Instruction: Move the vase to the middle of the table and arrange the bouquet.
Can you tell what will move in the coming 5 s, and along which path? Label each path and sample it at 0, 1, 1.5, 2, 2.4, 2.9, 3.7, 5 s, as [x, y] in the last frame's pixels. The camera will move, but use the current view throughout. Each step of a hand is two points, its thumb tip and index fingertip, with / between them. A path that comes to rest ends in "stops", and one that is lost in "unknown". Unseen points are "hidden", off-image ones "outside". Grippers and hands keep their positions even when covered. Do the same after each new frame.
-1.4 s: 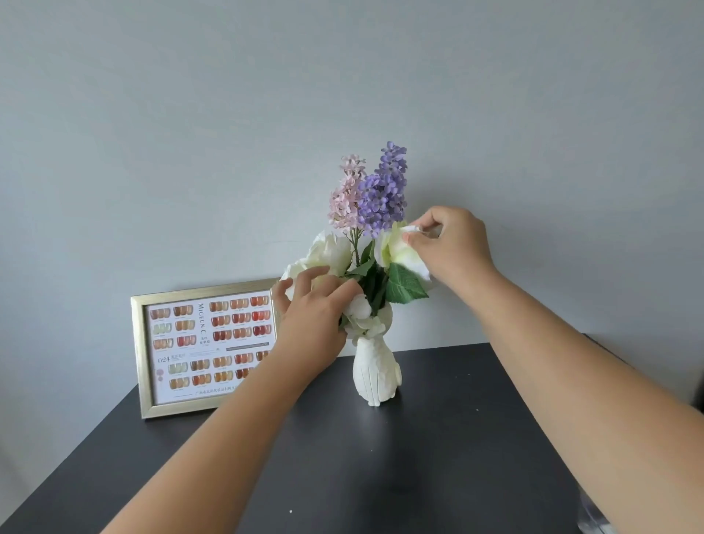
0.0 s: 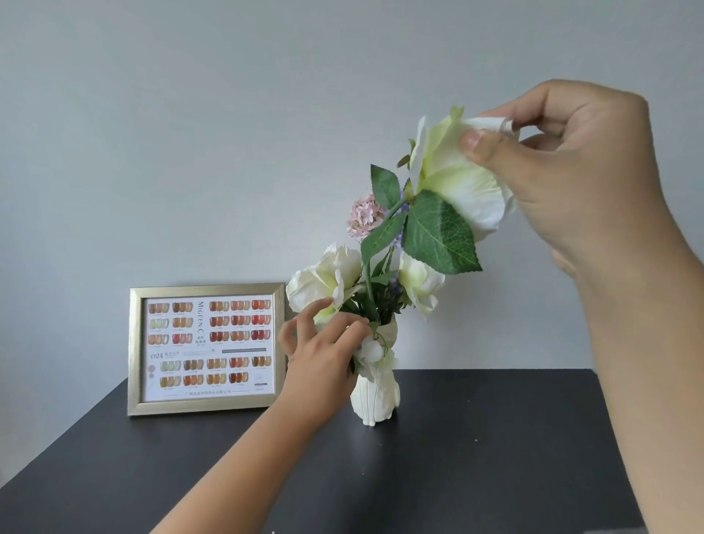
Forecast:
white rose with green leaves: [453, 187] [518, 190] [496, 216] [458, 240] [410, 263] [388, 297] [397, 283] [404, 279]
left hand: [339, 362]/[365, 337] [340, 370]/[363, 338] [349, 372]/[367, 336] [349, 370]/[368, 335] [355, 359]/[363, 323] [372, 360]/[372, 330] [321, 256]/[330, 247] [304, 353]/[307, 336]
right hand: [466, 128]/[482, 131] [547, 130]/[564, 127] [533, 173]/[544, 170] [476, 209]/[481, 204] [416, 229]/[412, 225] [393, 273]/[385, 275] [423, 249]/[425, 239] [440, 353]/[441, 339]

